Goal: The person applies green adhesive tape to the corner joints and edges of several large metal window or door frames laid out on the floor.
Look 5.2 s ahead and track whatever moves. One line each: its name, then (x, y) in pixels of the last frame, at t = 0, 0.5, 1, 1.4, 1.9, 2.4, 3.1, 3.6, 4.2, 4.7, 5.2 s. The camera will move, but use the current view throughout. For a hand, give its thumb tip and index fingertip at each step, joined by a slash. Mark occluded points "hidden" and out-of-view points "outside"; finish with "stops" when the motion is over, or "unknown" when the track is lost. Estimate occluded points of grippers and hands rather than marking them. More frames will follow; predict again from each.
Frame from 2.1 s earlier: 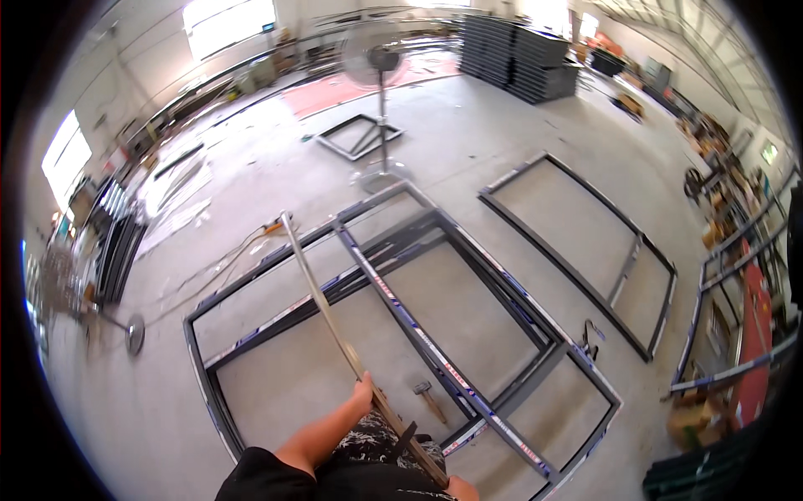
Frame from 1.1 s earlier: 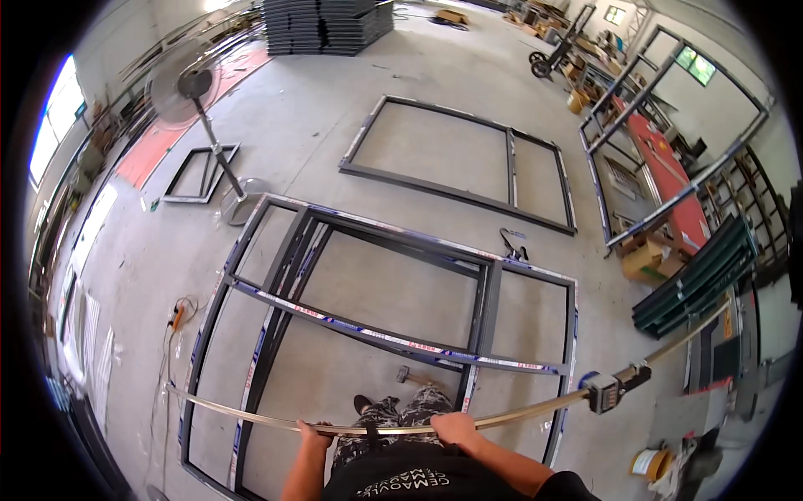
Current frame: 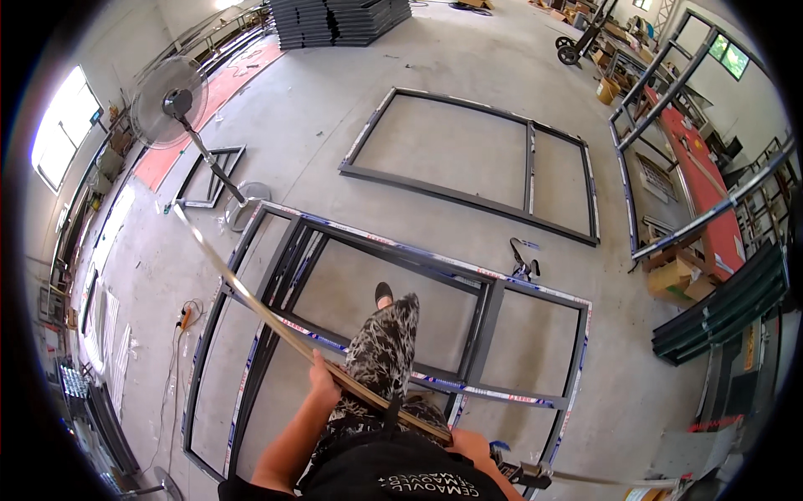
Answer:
long metal measuring rod with digital display: (496, 461) (454, 372) (511, 302) (486, 204) (530, 167) (475, 127) (455, 90) (434, 83) (420, 112) (416, 136) (419, 142)
left hand: (313, 351)/(329, 362) (373, 256)/(379, 270) (404, 184)/(408, 194) (439, 153)/(441, 162) (459, 116)/(461, 123) (458, 90)/(456, 90) (483, 74)/(481, 74) (478, 88)/(476, 86) (461, 103)/(458, 103) (453, 121)/(450, 122) (456, 125)/(451, 126)
right hand: (441, 450)/(453, 442) (447, 370)/(464, 371) (458, 256)/(475, 268) (479, 187)/(492, 202) (498, 138)/(510, 147) (468, 94)/(476, 99) (463, 77)/(465, 82) (446, 80)/(447, 83) (429, 108)/(429, 110) (425, 131)/(424, 131) (428, 137)/(427, 138)

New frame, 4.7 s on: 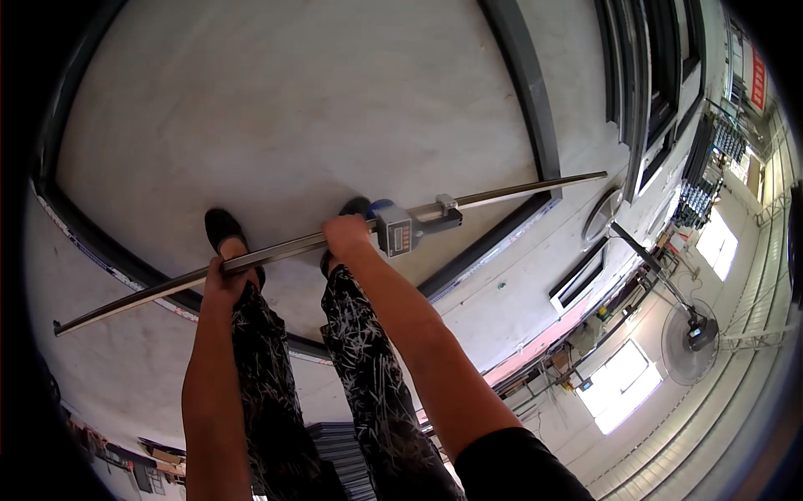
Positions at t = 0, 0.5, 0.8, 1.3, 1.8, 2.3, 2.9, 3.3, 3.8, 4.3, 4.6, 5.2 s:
long metal measuring rod with digital display: (383, 223) (378, 203) (393, 198) stops
left hand: (219, 255)/(229, 255) (217, 240)/(230, 240) (194, 316)/(196, 319) (275, 446)/(221, 412) (395, 444)/(347, 419) (589, 361)/(600, 325) (679, 278)/(674, 234) (687, 230)/(685, 209) (712, 271)/(711, 262) (711, 255)/(708, 250) (724, 233)/(720, 231) (686, 152)/(682, 155)
right hand: (333, 235)/(331, 237) (329, 215)/(329, 214) (339, 326)/(344, 304) (355, 441)/(385, 398) (431, 372)/(418, 363) (429, 365)/(420, 366) (526, 345)/(513, 342) (513, 307)/(505, 299) (654, 267)/(648, 265) (658, 246)/(651, 244) (692, 210)/(685, 209) (664, 181)/(661, 179)

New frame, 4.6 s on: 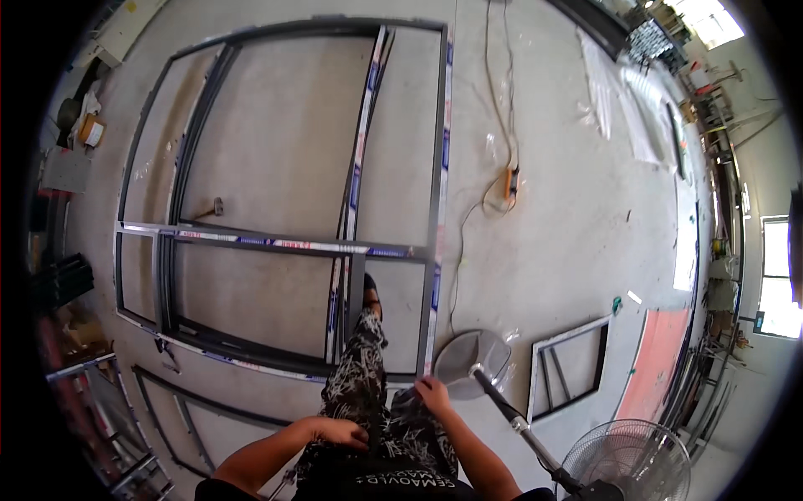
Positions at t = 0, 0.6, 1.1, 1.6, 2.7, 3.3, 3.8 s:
small green tape roll: hidden (462, 254) (467, 274) (455, 267) (409, 266) (406, 254) (417, 250)
left hand: (365, 450)/(360, 450) (384, 291)/(391, 294) (384, 272)/(385, 270) (387, 272)/(383, 270) (387, 268)/(390, 269) (402, 281)/(401, 270) (413, 278)/(416, 265)
right hand: (415, 383)/(417, 382) (454, 298)/(451, 299) (470, 268)/(467, 276) (458, 264)/(457, 271) (411, 284)/(414, 283) (415, 272)/(399, 274) (421, 274)/(402, 276)

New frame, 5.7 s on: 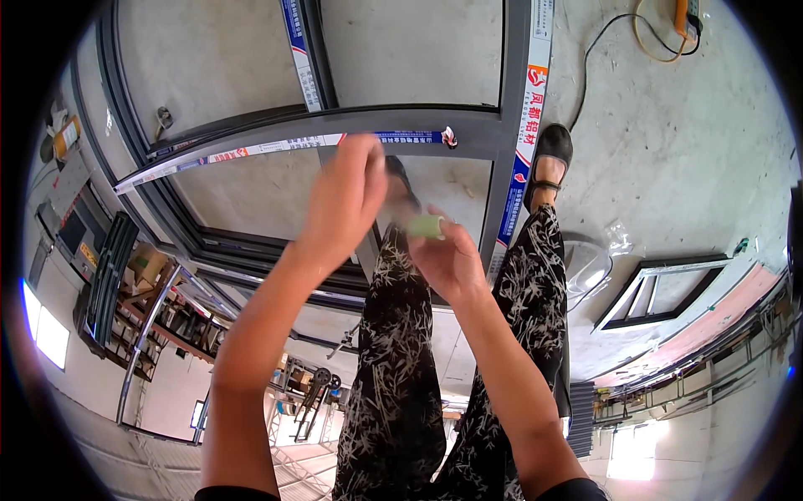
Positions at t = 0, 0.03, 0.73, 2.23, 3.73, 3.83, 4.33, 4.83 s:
small green tape roll: (425, 227) (427, 224) hidden (435, 176) (430, 195) (430, 194) (410, 105) (399, 98)
left hand: (380, 170)/(377, 158) (383, 146)/(380, 137) (436, 103)/(426, 91) (418, 175)/(423, 145) (419, 206)/(417, 167) (416, 206)/(418, 171) (400, 97)/(410, 87) (400, 110)/(399, 90)
right hand: (443, 220)/(431, 212) (446, 218)/(435, 212) (446, 114)/(435, 114) (449, 174)/(421, 174) (436, 185)/(417, 187) (441, 183)/(421, 182) (430, 105)/(414, 109) (442, 155)/(420, 164)

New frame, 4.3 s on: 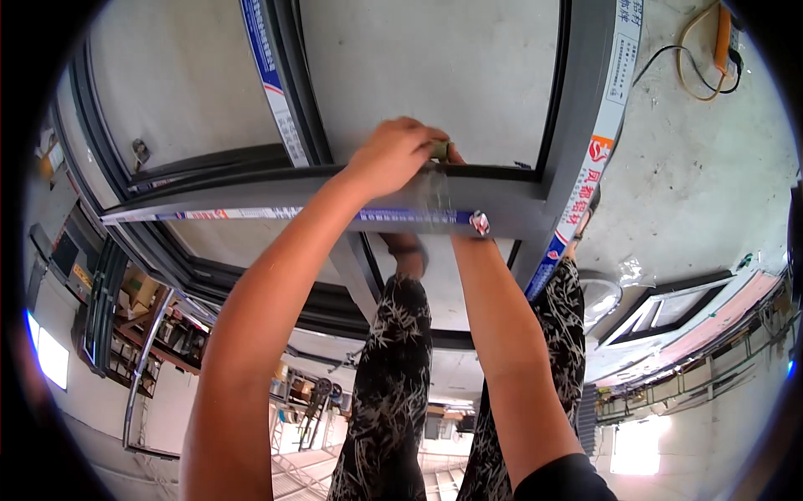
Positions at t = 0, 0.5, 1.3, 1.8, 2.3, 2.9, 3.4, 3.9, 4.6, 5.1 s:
small green tape roll: (437, 149) (428, 153) (457, 335) (472, 370) (480, 344) (363, 489) (263, 493) (358, 482) (467, 325) (464, 280)
left hand: (426, 144)/(438, 130) (430, 169)/(428, 141) (461, 242)/(462, 251) (408, 232)/(429, 229) (374, 234)/(410, 228) (348, 481)/(344, 475) (248, 483)/(250, 481) (336, 462)/(340, 460) (470, 354)/(472, 350) (463, 296)/(467, 290)
right hand: (459, 145)/(440, 150) (472, 205)/(446, 214) (438, 336)/(446, 331) (454, 364)/(458, 365) (498, 331)/(472, 325) outside/(362, 464) outside/(250, 469) (349, 481)/(354, 469) (456, 319)/(461, 320) (450, 260)/(463, 265)

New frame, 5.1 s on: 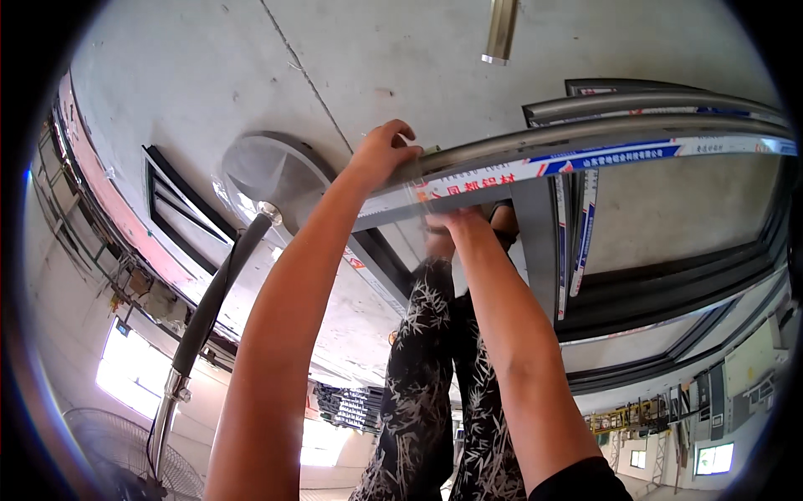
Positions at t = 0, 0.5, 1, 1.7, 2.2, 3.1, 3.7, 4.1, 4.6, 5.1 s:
small green tape roll: (427, 150) (422, 146) (402, 129) (423, 237) (426, 139) (419, 241) (425, 138) (401, 125) (434, 249) (450, 275)
left hand: (417, 151)/(411, 142) (431, 151)/(419, 146) (425, 136)/(408, 135) (418, 243)/(419, 210) (427, 146)/(425, 137) (400, 246)/(419, 214) (417, 145)/(418, 128) (410, 140)/(406, 116) (413, 282)/(418, 246) (436, 250)/(436, 250)
right hand: (462, 166)/(439, 156) (442, 225)/(441, 227) (411, 196)/(408, 189) (445, 229)/(426, 230) (459, 130)/(440, 135) (438, 233)/(420, 234) (444, 142)/(426, 140) (463, 169)/(449, 173) (428, 242)/(425, 236) (427, 274)/(445, 271)

